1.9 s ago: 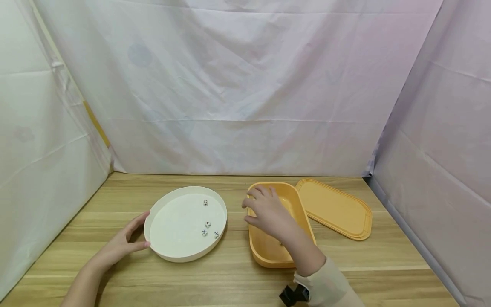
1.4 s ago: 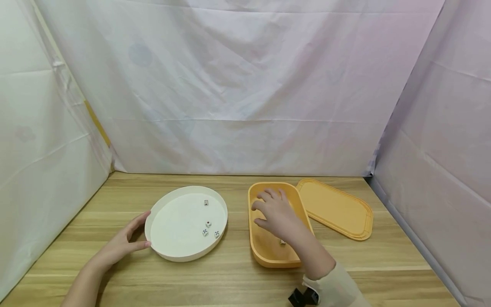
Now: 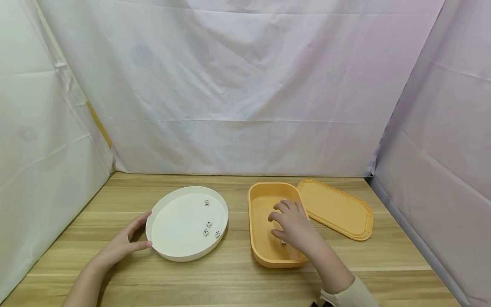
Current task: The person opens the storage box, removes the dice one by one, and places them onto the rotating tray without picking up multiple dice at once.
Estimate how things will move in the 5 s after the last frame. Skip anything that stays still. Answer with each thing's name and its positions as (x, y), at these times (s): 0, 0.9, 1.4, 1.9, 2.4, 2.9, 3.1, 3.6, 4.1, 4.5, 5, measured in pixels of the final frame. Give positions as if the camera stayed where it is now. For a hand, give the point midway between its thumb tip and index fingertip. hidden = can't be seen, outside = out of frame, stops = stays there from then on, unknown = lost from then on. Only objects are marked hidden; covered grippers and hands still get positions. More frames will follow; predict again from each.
small white die: (283, 242) (283, 242) hidden hidden hidden hidden (283, 238) (281, 236) (278, 233) (275, 230) (266, 226)
right hand: (271, 230) (280, 237) (281, 241) (284, 243) (286, 243) (286, 240) (286, 240) (284, 238) (280, 236) (276, 234) (268, 230)

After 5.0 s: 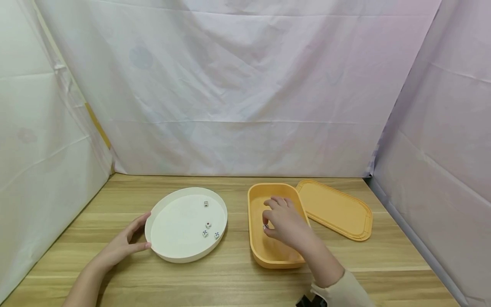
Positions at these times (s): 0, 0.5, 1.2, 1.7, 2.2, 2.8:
small white die: (265, 227) (257, 223) (245, 219) (236, 217) (228, 215) hidden
right hand: (267, 231) (258, 226) (246, 222) (238, 220) (229, 218) unknown

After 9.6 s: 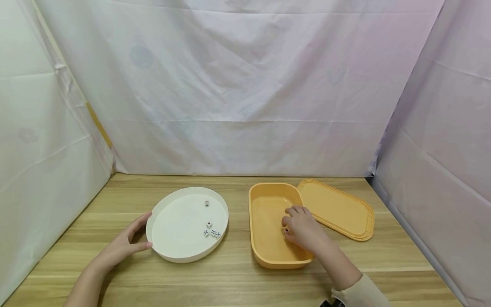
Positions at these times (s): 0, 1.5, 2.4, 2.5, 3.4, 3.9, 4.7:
small white die: (285, 230) (286, 230) (282, 226) (281, 225) (270, 219) (259, 215) (242, 212)
right hand: (287, 233) (288, 233) (284, 229) (283, 229) (270, 224) (260, 218) (244, 214)

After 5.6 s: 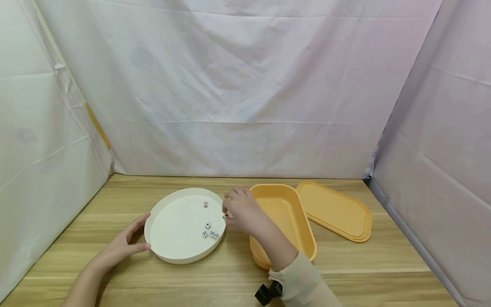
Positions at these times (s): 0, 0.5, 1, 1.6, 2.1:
small white die: (226, 217) (220, 217) (217, 218) (217, 222) (217, 226)
right hand: (226, 218) (221, 219) (218, 220) stops

